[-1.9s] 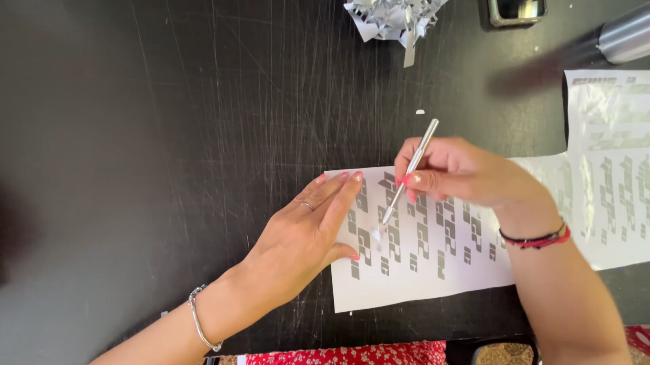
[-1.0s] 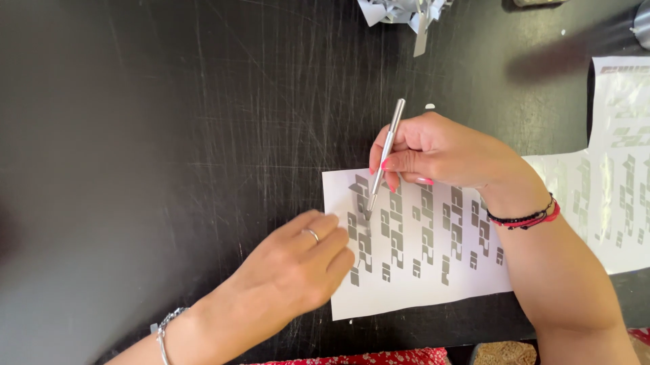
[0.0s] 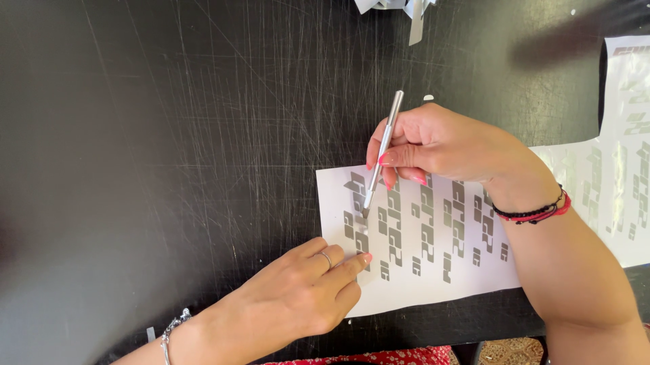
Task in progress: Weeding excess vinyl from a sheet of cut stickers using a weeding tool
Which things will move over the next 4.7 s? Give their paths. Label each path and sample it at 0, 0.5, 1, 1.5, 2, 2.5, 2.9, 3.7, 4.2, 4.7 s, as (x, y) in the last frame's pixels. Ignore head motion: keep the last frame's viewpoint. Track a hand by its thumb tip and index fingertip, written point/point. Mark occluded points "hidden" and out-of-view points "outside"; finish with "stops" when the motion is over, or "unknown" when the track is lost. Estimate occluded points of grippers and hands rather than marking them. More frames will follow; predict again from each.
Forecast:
silver craft knife: (382, 153) (381, 153) (382, 152) (382, 155) (382, 153) (382, 153) (382, 153) (384, 149) (554, 201) (441, 263)
left hand: (343, 276)/(337, 289) (347, 277)/(336, 291) (343, 276)/(337, 291) (347, 278)/(345, 282) (350, 283)/(344, 284) (341, 262)/(330, 281) (333, 262)/(322, 289) (359, 269)/(351, 259) (320, 255)/(347, 266) (371, 274)/(323, 261)
right hand: (381, 158)/(374, 172) (379, 159)/(372, 172) (380, 158)/(373, 172) (380, 160)/(371, 174) (381, 159)/(372, 172) (380, 158)/(372, 172) (382, 158)/(372, 172) (385, 155)/(376, 170) (561, 232)/(526, 239) (423, 259)/(431, 261)

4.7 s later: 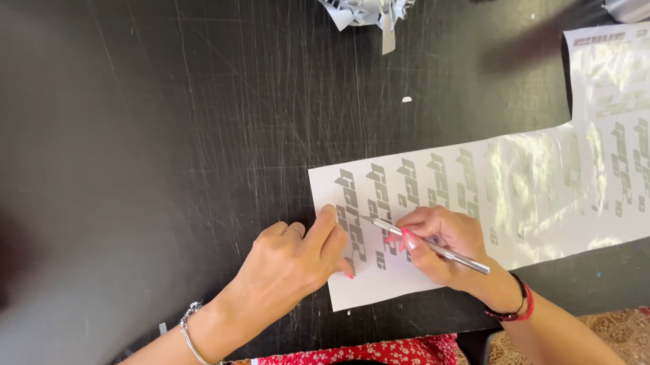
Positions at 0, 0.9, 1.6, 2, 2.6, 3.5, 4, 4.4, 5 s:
silver craft knife: (425, 243) (424, 237) (431, 241) (428, 244) (427, 237) (427, 244) (427, 243) (428, 242) (417, 178)
left hand: (363, 261)/(316, 248) (362, 250)/(328, 251) (358, 244)/(318, 255) (360, 245)/(316, 258) (354, 235)/(314, 254) (353, 235)/(311, 253) (356, 238)/(318, 247) (332, 233)/(342, 239) (337, 237)/(343, 251)
right hand: (407, 240)/(417, 243) (402, 235)/(416, 236) (409, 237)/(420, 241) (406, 237)/(416, 242) (406, 235)/(411, 236) (404, 234)/(414, 241) (403, 234)/(415, 241) (403, 234)/(415, 241) (400, 179)/(392, 191)

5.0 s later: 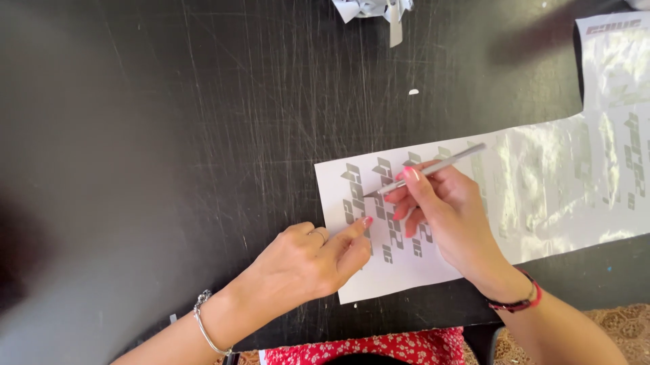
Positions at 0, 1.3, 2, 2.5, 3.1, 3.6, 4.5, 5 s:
silver craft knife: (425, 171) (426, 174) (443, 165) (440, 306) (399, 312) (398, 309) (407, 310) (405, 306)
left hand: (344, 230)/(351, 244) (347, 218)/(351, 196) (369, 229)/(349, 223) (373, 265)/(346, 226) (376, 268)/(344, 229) (375, 268)/(345, 228) (343, 241)/(366, 238) (365, 271)/(351, 245)
right hand: (408, 172)/(400, 184) (404, 178)/(392, 185) (428, 165)/(420, 188) (411, 285)/(413, 277) (383, 290)/(383, 287) (382, 290)/(383, 286) (389, 284)/(389, 288) (386, 287)/(388, 286)

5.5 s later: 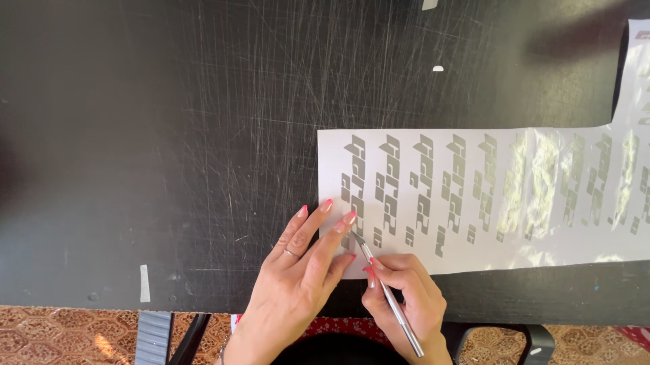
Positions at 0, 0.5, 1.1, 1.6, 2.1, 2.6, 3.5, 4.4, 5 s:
silver craft knife: (388, 294) (419, 298) (392, 288) (392, 288) (419, 300) (414, 296) (368, 310) (391, 294) (360, 290)
left hand: (351, 254)/(346, 227) (352, 252)/(340, 228) (353, 251)/(340, 227) (352, 254)/(341, 228) (352, 247)/(353, 233) (347, 272)/(342, 266) (346, 264)/(347, 242) (318, 222)/(324, 206) (311, 218)/(331, 201)
right hand: (371, 270)/(374, 273) (398, 278)/(399, 276) (374, 272)/(373, 265) (374, 272)/(374, 265) (399, 277)/(399, 276) (394, 275)/(397, 270) (360, 274)/(361, 286) (368, 263)/(369, 251) (347, 256)/(346, 255)

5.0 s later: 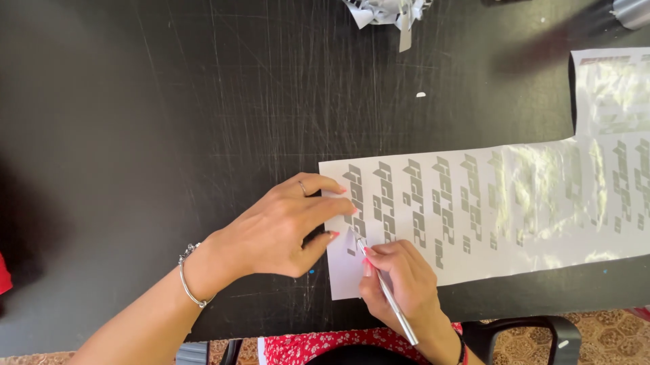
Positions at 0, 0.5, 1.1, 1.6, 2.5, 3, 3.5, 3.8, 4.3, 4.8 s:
silver craft knife: (386, 290) (375, 276) (371, 281) (379, 276) (376, 267) (380, 261) (386, 262) (407, 304) (370, 320) (377, 325)
left hand: (334, 231)/(350, 213) (341, 211)/(354, 208) (329, 220)/(342, 218) (329, 206)/(345, 216) (331, 212)/(352, 191) (324, 206)/(341, 189) (335, 208)/(349, 198) (313, 206)/(328, 216) (298, 272)/(356, 243) (336, 265)/(351, 263)
right hand: (369, 262)/(369, 261) (361, 253)/(365, 244) (360, 254)/(360, 257) (363, 257)/(362, 247) (358, 250)/(353, 241) (364, 248)/(361, 237) (364, 254)/(360, 233) (390, 281)/(389, 276) (358, 286)/(361, 293) (356, 304)/(359, 298)

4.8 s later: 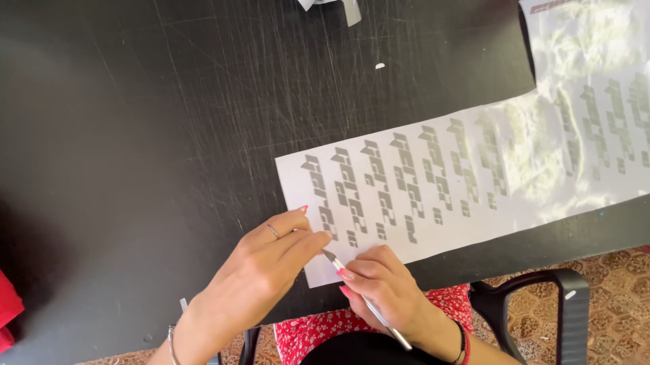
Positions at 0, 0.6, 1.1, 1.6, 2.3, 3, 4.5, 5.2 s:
silver craft knife: (367, 299) (476, 287) (473, 283) (473, 283) (367, 269) (368, 267) (376, 302) (370, 287)
left hand: (309, 245)/(324, 240) (311, 4)/(243, 39) outside (304, 5)/(283, 6) (306, 205)/(323, 201) (293, 195)/(311, 199) (300, 246)/(333, 239) (316, 232)/(324, 234)
right hand: (345, 282)/(344, 275) (458, 258)/(457, 255) (456, 255)/(452, 250) (455, 256)/(453, 251) (351, 240)/(352, 245) (347, 242)/(354, 246) (357, 270)/(362, 277) (351, 260)/(348, 253)

